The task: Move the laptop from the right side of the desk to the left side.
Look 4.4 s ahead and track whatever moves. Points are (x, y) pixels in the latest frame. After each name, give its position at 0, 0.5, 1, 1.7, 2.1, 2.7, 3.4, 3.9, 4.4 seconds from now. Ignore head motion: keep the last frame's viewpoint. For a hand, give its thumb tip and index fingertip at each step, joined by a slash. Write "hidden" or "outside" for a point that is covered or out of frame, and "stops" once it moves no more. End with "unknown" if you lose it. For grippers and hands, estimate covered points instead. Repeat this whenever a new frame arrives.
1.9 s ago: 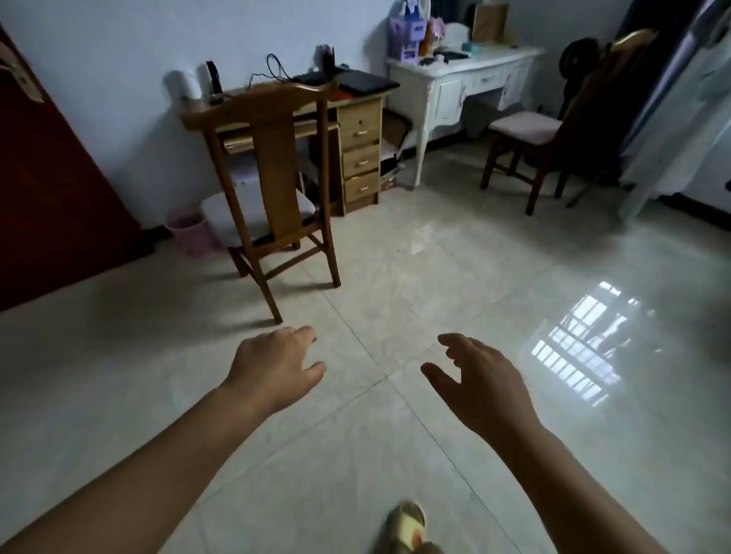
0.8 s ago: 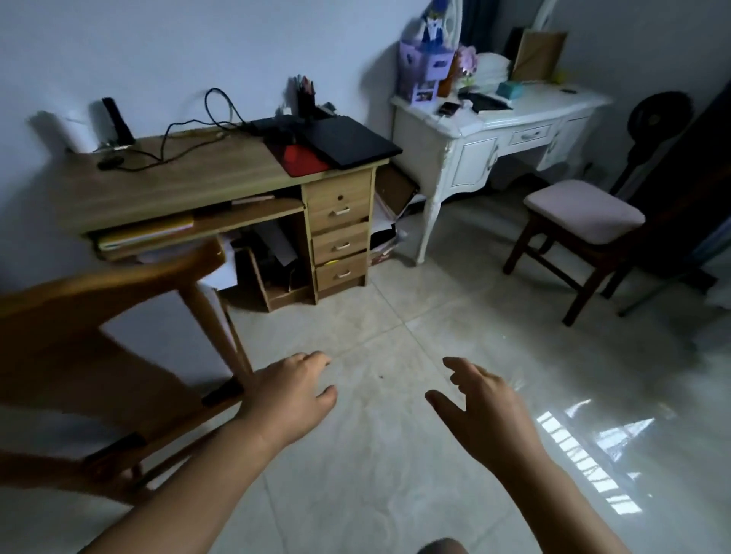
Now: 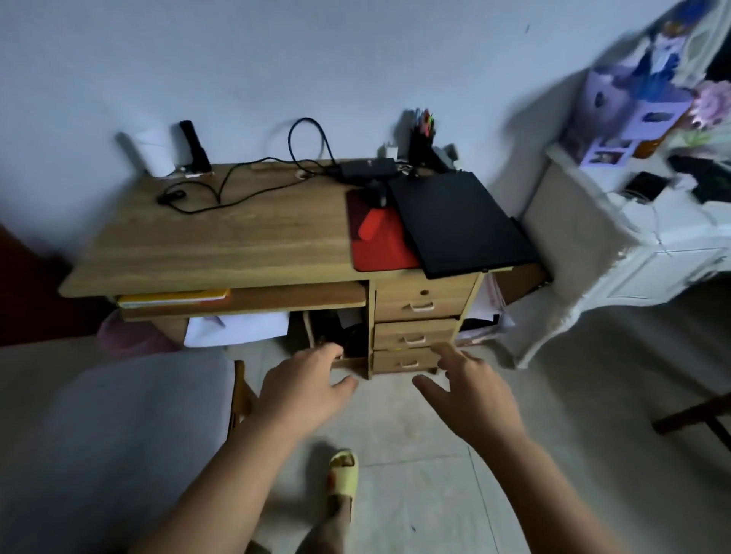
black Lenovo laptop: (460, 223) (460, 223) (460, 223) (453, 227) (452, 230) (452, 236) (457, 233) (457, 223) (397, 197)
left hand: (359, 369)/(346, 338) (359, 244)/(356, 232) (395, 206)/(392, 201) (431, 198)/(434, 184) (435, 201)/(437, 177) (440, 201)/(447, 176) (446, 192)/(445, 172) (439, 178)/(432, 160) (366, 159)/(335, 135)
right hand: (411, 373)/(428, 342) (411, 251)/(427, 237) (426, 204)/(439, 198) (461, 244)/(487, 245) (446, 244)/(489, 249) (440, 241)/(489, 245) (459, 232)/(517, 225) (476, 217)/(531, 212) (433, 175)/(471, 156)

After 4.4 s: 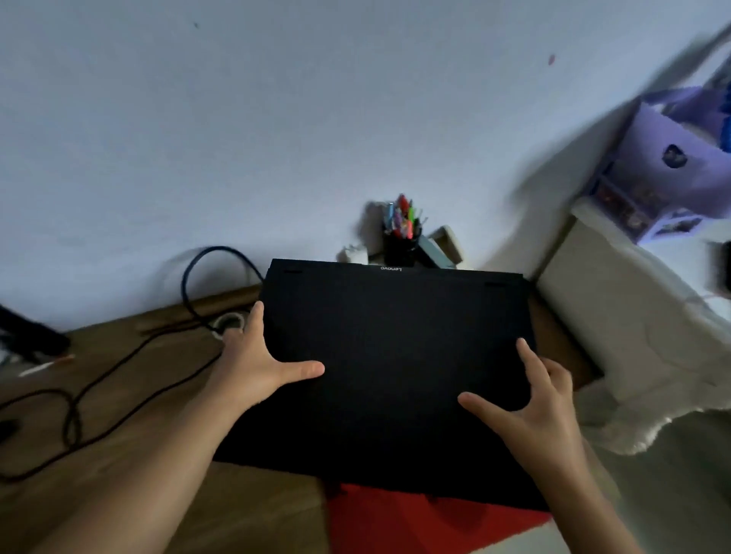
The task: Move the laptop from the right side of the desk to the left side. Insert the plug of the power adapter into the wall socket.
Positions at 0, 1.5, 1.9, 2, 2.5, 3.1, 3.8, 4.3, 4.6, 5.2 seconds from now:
black Lenovo laptop: (388, 377) (200, 499) (207, 488) (207, 489) (215, 487) (217, 471) stops
black power adapter brick: (327, 303) (327, 303) (327, 303) (327, 303) (327, 303) (327, 303) (327, 299) (333, 303) (313, 303) (154, 304)
black mains plug with cord: (399, 306) (399, 306) (399, 306) (399, 306) (399, 306) (399, 306) (399, 306) (397, 306) (377, 287) (218, 282)
black laptop charging cable: (80, 428) (80, 428) (80, 428) (80, 428) (80, 428) (80, 428) (80, 428) (80, 428) (80, 428) (20, 373)
left hand: (324, 367)/(258, 299) (74, 546)/(0, 502) (81, 530)/(5, 491) (80, 529)/(4, 490) (82, 534)/(4, 495) (115, 488)/(76, 442) (314, 337)/(311, 284) (315, 338)/(310, 297) (289, 334)/(290, 287) (134, 349)/(129, 286)
right hand: (462, 396)/(522, 334) (207, 509)/(251, 433) (221, 490)/(259, 416) (219, 490)/(260, 415) (209, 494)/(259, 411) (224, 454)/(272, 408) (354, 328)/(366, 315) (405, 318)/(402, 299) (372, 296)/(378, 275) (196, 292)/(222, 266)

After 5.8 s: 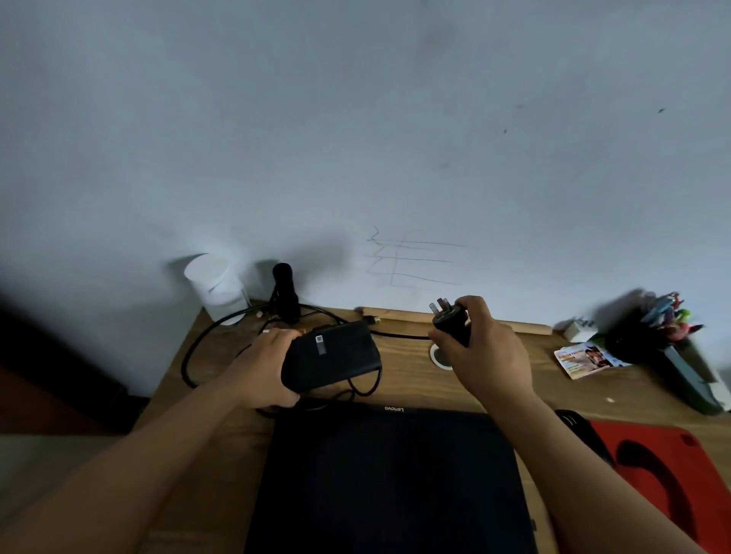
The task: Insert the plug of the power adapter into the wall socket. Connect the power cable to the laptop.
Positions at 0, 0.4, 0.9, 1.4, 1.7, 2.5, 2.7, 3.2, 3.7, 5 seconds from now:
black power adapter brick: (326, 356) (359, 358) (370, 357) (373, 354) (373, 354) (373, 354) (373, 354) (373, 354) (373, 354) (344, 346)
black mains plug with cord: (451, 321) (463, 321) (481, 313) (557, 201) (620, 119) outside outside outside outside hidden
black laptop charging cable: (326, 315) (338, 318) (354, 311) (354, 311) (354, 311) (354, 311) (354, 311) (354, 311) (354, 311) (408, 328)
left hand: (302, 401)/(304, 334) (333, 392)/(341, 341) (346, 388)/(350, 333) (467, 247)/(481, 207) (533, 173)/(603, 80) (475, 109)/(489, 58) (462, 126)/(474, 81) (445, 147)/(453, 111) (376, 254)/(378, 227) (320, 374)/(330, 325)
right hand: (433, 324)/(457, 304) (445, 326)/(467, 307) (458, 314)/(484, 298) (535, 215)/(542, 191) (609, 134)/(612, 130) outside outside outside outside (407, 339)/(400, 336)

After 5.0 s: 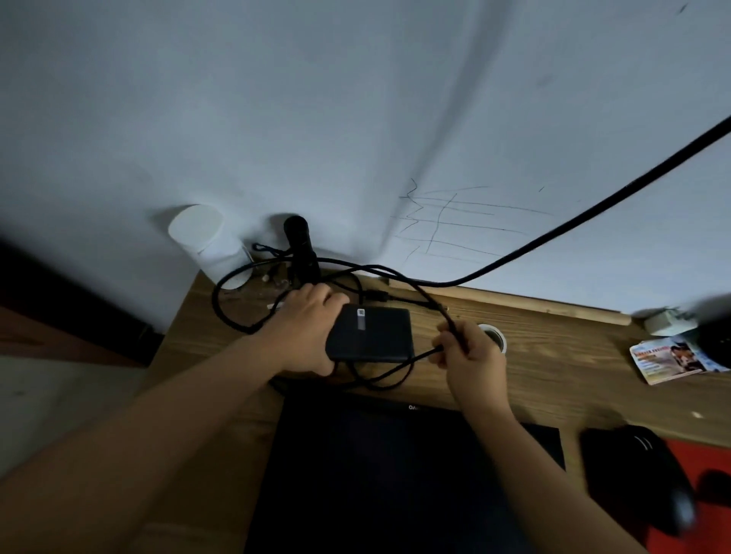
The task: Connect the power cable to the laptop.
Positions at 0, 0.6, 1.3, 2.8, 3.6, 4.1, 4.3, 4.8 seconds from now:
black power adapter brick: (363, 334) (299, 297) (274, 349) (328, 321) stops
black laptop charging cable: (448, 323) (408, 339) (409, 340) (376, 309) (342, 269) (328, 243) (393, 286) (517, 321)
left hand: (332, 364)/(347, 302) (277, 350)/(265, 276) (246, 383)/(258, 322) (305, 348)/(313, 291) (349, 251)/(346, 209) (344, 231)/(351, 213) (393, 243)/(415, 241) (438, 214)/(470, 283)
right hand: (444, 332)/(435, 331) (397, 335)/(397, 335) (396, 351)/(400, 336) (391, 314)/(373, 268) (355, 384)/(357, 322) (408, 273)/(371, 231) (436, 280)/(387, 224) (494, 327)/(495, 336)

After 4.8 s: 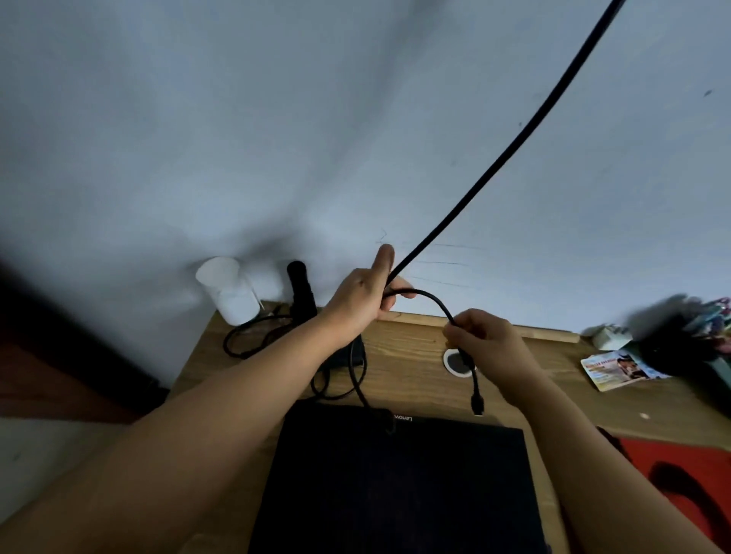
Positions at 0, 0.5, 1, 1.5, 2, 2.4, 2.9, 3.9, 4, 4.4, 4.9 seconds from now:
black Lenovo laptop: (394, 485) (394, 485) (394, 485) (394, 485) (394, 485) (394, 485) (402, 516) (393, 515) (388, 512) stops
black laptop charging cable: (440, 306) (401, 361) (305, 406) (271, 417) (240, 407) (280, 403) (303, 413) (274, 419) (276, 414) (218, 400) (295, 402)
left hand: (389, 244)/(420, 293) (392, 366)/(397, 348) (244, 419)/(262, 400) (268, 410)/(275, 418) (241, 403)/(243, 410) (281, 401)/(282, 413) (301, 411)/(301, 424) (278, 416)/(281, 424) (279, 411)/(286, 416) (236, 393)/(236, 392) (300, 399)/(299, 406)
right hand: (444, 328)/(445, 335) (394, 371)/(387, 361) (357, 407)/(350, 407) (349, 409)/(345, 415) (317, 401)/(311, 395) (361, 384)/(346, 382) (362, 417)/(340, 416) (290, 416)/(300, 424) (291, 434)/(293, 427) (300, 434)/(294, 425) (311, 424)/(309, 410)

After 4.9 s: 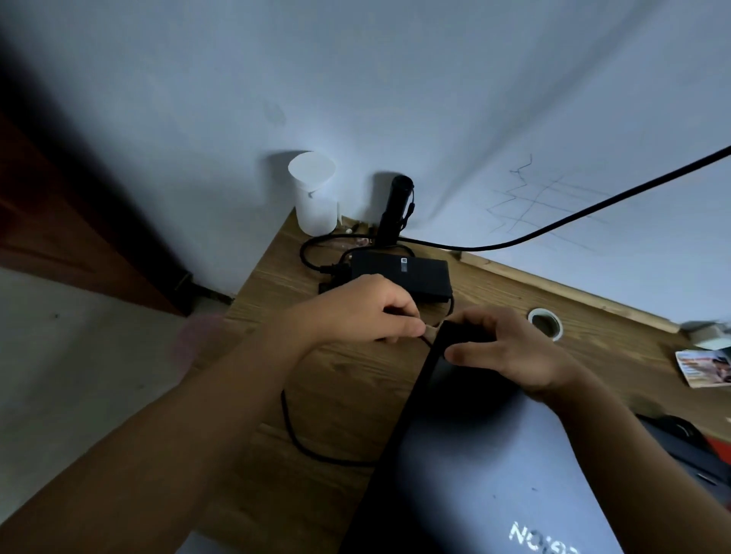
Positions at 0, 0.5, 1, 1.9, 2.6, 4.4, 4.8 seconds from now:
black Lenovo laptop: (508, 457) (600, 479) (656, 496) (653, 496) (612, 486) (561, 479) (536, 467)
black laptop charging cable: (420, 328) (537, 349) (609, 346) (615, 369) (552, 368) (470, 354) (470, 354)
left hand: (428, 327)/(423, 333) (531, 335)/(500, 349) (584, 330)/(549, 349) (582, 365)/(611, 338) (533, 362)/(530, 366) (454, 349)/(438, 333) unknown
right hand: (444, 355)/(434, 340) (557, 351)/(526, 330) (613, 360)/(577, 337) (609, 355)/(573, 331) (565, 347)/(535, 328) (487, 331)/(480, 328) (461, 333)/(450, 328)

